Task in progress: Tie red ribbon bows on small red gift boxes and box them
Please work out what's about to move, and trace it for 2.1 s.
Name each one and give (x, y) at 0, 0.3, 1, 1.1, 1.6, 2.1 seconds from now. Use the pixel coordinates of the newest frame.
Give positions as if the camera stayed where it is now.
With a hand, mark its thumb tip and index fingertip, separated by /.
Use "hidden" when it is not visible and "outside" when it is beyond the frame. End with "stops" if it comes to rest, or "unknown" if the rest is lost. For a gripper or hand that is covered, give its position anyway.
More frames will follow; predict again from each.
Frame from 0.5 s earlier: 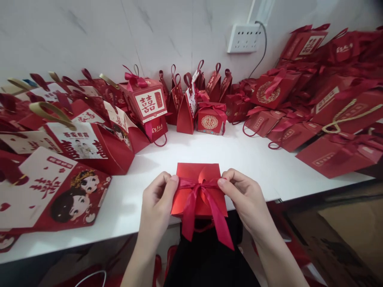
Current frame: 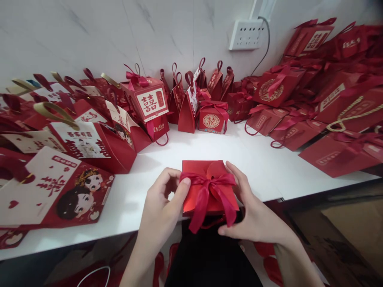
red square gift box with ribbon bow: (208, 188) (213, 198) outside outside outside outside
left hand: (186, 178)/(184, 186) (217, 219)/(226, 221) unknown
right hand: (219, 227)/(228, 163) (216, 218)/(246, 170) unknown

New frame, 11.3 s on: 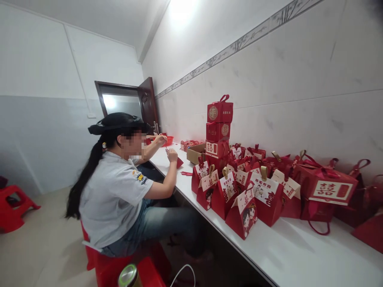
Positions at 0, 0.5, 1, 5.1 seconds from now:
red square gift box with ribbon bow: (220, 112) (220, 112) (220, 112) outside

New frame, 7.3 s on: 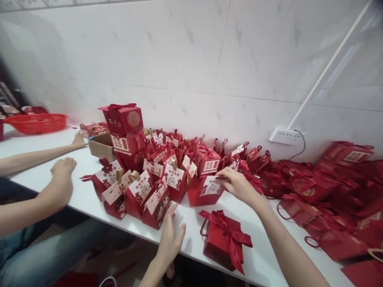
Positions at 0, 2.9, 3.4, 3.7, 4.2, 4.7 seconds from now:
red square gift box with ribbon bow: (223, 241) (223, 241) (223, 241) (223, 241) (225, 234) (222, 228)
red triangular gift box with white flap: (206, 191) (216, 178) stops
left hand: (182, 222)/(177, 205) (187, 235)/(191, 230) (187, 234)/(192, 229) (190, 221)/(194, 223) (211, 209)/(208, 211) (210, 228)/(200, 241)

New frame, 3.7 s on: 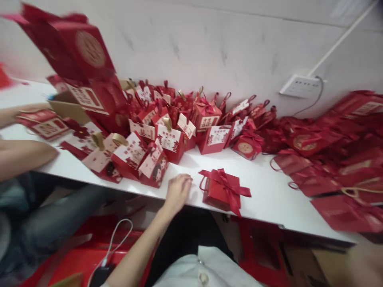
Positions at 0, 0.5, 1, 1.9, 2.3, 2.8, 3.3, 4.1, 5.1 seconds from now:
red square gift box with ribbon bow: (223, 191) (224, 190) (222, 186) (221, 190) (244, 196) (238, 194) (217, 186) (216, 190) (221, 197)
left hand: (189, 182)/(193, 183) (211, 171)/(207, 172) (211, 188)/(200, 199) (161, 153)/(163, 157) (239, 127)/(243, 117) (192, 128)/(192, 122) (213, 183)/(207, 184) (208, 179)/(194, 185) (208, 190)/(197, 200)

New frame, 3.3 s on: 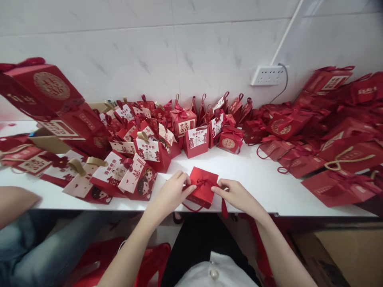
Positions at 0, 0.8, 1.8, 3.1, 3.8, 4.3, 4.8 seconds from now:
red square gift box with ribbon bow: (202, 187) (199, 192) (203, 198) stops
left hand: (195, 185)/(190, 187) (190, 182)/(178, 191) (189, 193)/(181, 205) (197, 190)/(192, 192) (198, 190)/(199, 189) (195, 178)/(198, 181) (202, 179)/(200, 180)
right hand: (211, 187)/(218, 195) (214, 193)/(221, 203) (213, 189)/(215, 198) (202, 188)/(197, 189) stops

